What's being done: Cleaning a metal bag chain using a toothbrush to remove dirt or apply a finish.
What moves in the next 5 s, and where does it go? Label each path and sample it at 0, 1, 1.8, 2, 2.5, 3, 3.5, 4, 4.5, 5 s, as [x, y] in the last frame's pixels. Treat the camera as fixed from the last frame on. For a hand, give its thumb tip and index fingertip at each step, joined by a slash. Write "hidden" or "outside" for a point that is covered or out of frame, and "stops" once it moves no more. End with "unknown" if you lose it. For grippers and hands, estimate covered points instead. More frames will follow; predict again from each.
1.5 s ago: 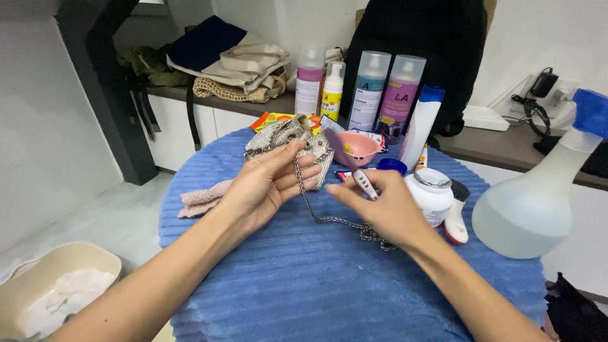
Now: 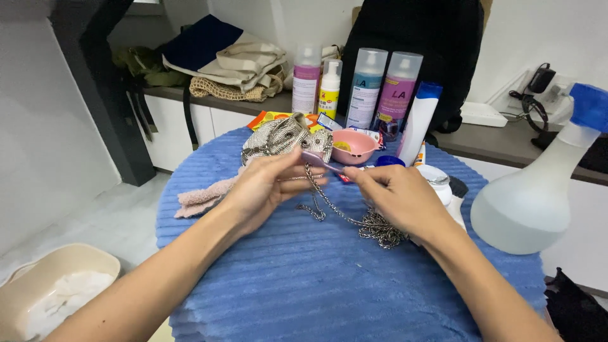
purple and white toothbrush: [346, 173] [338, 205] [340, 182] [334, 194] [337, 183] [339, 184] [335, 195] [366, 163] [359, 163] [369, 157]
silver metal bag chain: [340, 213] [326, 219] [329, 219] [329, 225] [331, 223] [329, 220] [329, 220] [329, 221] [330, 214] [333, 224]
left hand: [303, 144]/[325, 156] [296, 150]/[315, 161] [301, 153]/[317, 165] [295, 150]/[310, 163] [299, 150]/[310, 157] [303, 154]/[315, 160] [296, 150]/[313, 157] [305, 158]/[328, 149] [331, 203]/[333, 155] [324, 174]/[338, 185]
right hand: [349, 170]/[368, 207] [338, 205]/[361, 230] [343, 182]/[367, 212] [333, 196]/[365, 226] [334, 183]/[360, 206] [338, 185]/[370, 216] [337, 198]/[366, 226] [337, 177]/[340, 179] [327, 186]/[327, 184] [339, 168]/[342, 183]

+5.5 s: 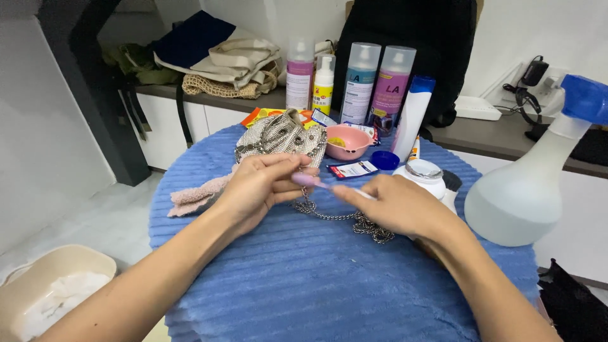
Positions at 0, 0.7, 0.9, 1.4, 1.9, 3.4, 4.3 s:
purple and white toothbrush: [342, 189] [339, 180] [336, 186] [335, 185] [336, 182] [323, 187] [344, 162]
silver metal bag chain: [327, 217] [328, 212] [329, 216] [325, 210] [324, 211] [302, 207] [329, 223]
left hand: [298, 158]/[311, 160] [293, 154]/[312, 155] [288, 149]/[308, 150] [291, 147]/[313, 154] [288, 146]/[303, 154] [300, 162]/[321, 162] [302, 157]/[321, 168]
right hand: [339, 192]/[373, 225] [340, 184]/[376, 220] [333, 188]/[376, 218] [331, 189]/[374, 215] [333, 186]/[370, 215] [298, 209]/[305, 209] [351, 148]/[339, 173]

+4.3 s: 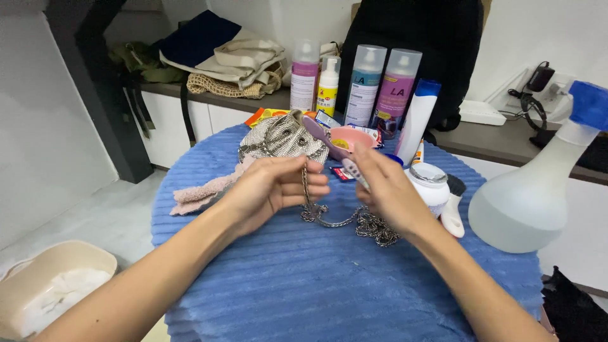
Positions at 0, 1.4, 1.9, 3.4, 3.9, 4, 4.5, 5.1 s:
purple and white toothbrush: [348, 163] [333, 203] [337, 214] [344, 171] [357, 168] stops
silver metal bag chain: [331, 224] [327, 213] [312, 205] [322, 197] [327, 204] [328, 205] [325, 211] [330, 210]
left hand: [306, 157]/[324, 169] [287, 141]/[302, 157] [284, 141]/[301, 152] [285, 137]/[335, 167] [327, 189]/[324, 180] [326, 192]/[326, 180] [305, 161]/[298, 163] [328, 184]/[336, 183]
right hand: [354, 149]/[342, 174] [338, 202]/[356, 224] [338, 214]/[361, 234] [317, 183]/[326, 208] [333, 176]/[327, 191] [332, 176]/[332, 193] [331, 179]/[324, 187] [331, 173]/[323, 179]

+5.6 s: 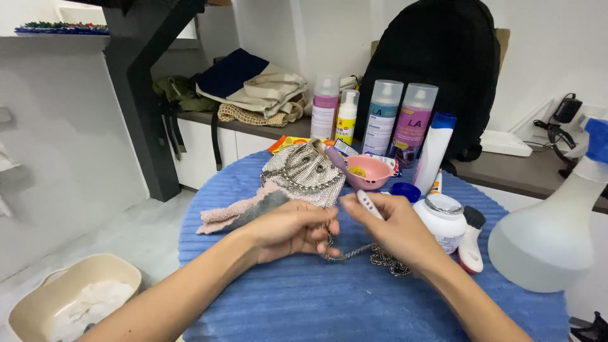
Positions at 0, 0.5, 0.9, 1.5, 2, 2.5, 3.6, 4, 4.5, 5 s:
purple and white toothbrush: [363, 197] [362, 202] [357, 207] [353, 229] [354, 210] [350, 207] [352, 205] [348, 204] [342, 210] [359, 200]
silver metal bag chain: [342, 256] [338, 249] [339, 250] [340, 249] [339, 250] [339, 250] [338, 249] [333, 244] [331, 245] [337, 244]
left hand: [337, 211]/[342, 231] [312, 172]/[334, 177] [310, 174]/[331, 183] [309, 173]/[329, 184] [311, 177]/[326, 176] [308, 175]/[327, 184] [301, 171]/[319, 177] [301, 170]/[318, 177] [301, 170]/[318, 176] [300, 164]/[317, 168]
right hand: [351, 200]/[346, 203] [370, 205]/[357, 196] [364, 213]/[355, 207] [356, 230]/[348, 228] [361, 212]/[350, 207] [358, 210]/[353, 204] [356, 210]/[349, 206] [352, 209]/[345, 204] [348, 216]/[341, 210] [356, 205]/[356, 215]

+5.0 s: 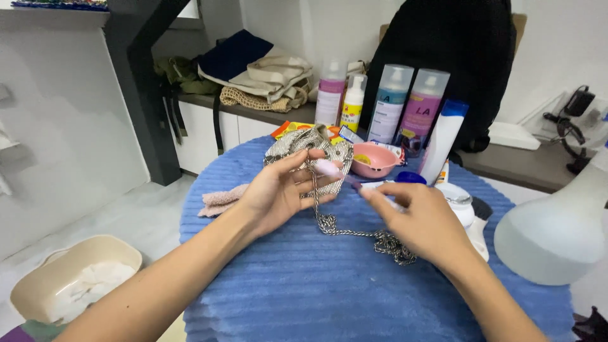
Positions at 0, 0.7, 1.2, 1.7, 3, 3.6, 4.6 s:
purple and white toothbrush: [366, 188] [361, 188] [372, 183] [400, 173] [366, 188] [358, 213] [363, 195]
silver metal bag chain: [342, 232] [334, 219] [344, 221] [349, 222] [348, 222] [329, 222] [341, 231]
left hand: [306, 149]/[324, 154] [318, 159]/[361, 168] [312, 153]/[356, 163] [345, 197]/[364, 196] [306, 143]/[335, 161] [311, 154]/[324, 155] [303, 150]/[333, 157]
right hand: [362, 193]/[362, 203] [334, 213]/[337, 224] [350, 205]/[355, 214] [362, 196]/[360, 192] [365, 194]/[365, 202] [354, 214]/[360, 224] [358, 198]/[364, 214]

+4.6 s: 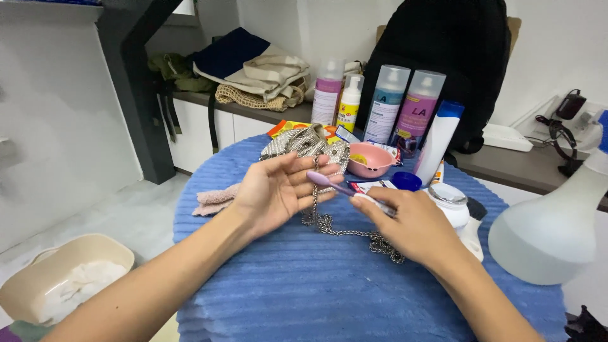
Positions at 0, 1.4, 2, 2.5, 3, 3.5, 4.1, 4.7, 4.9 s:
purple and white toothbrush: [358, 196] [352, 201] [348, 197] [376, 180] [355, 184] [357, 189] [354, 194] [341, 203] [351, 191]
left hand: [298, 150]/[329, 157] [307, 153]/[311, 161] [313, 158]/[349, 172] [340, 201]/[350, 193] [301, 142]/[336, 159] [306, 151]/[321, 158] [308, 154]/[324, 161] [293, 147]/[308, 154] [295, 149]/[307, 156]
right hand: [354, 199]/[359, 215] [353, 204]/[359, 216] [330, 221]/[335, 221] [342, 193]/[340, 188] [361, 181]/[355, 198] [356, 193]/[359, 212] [351, 196]/[358, 216] [343, 204]/[355, 222] [350, 193]/[359, 211]

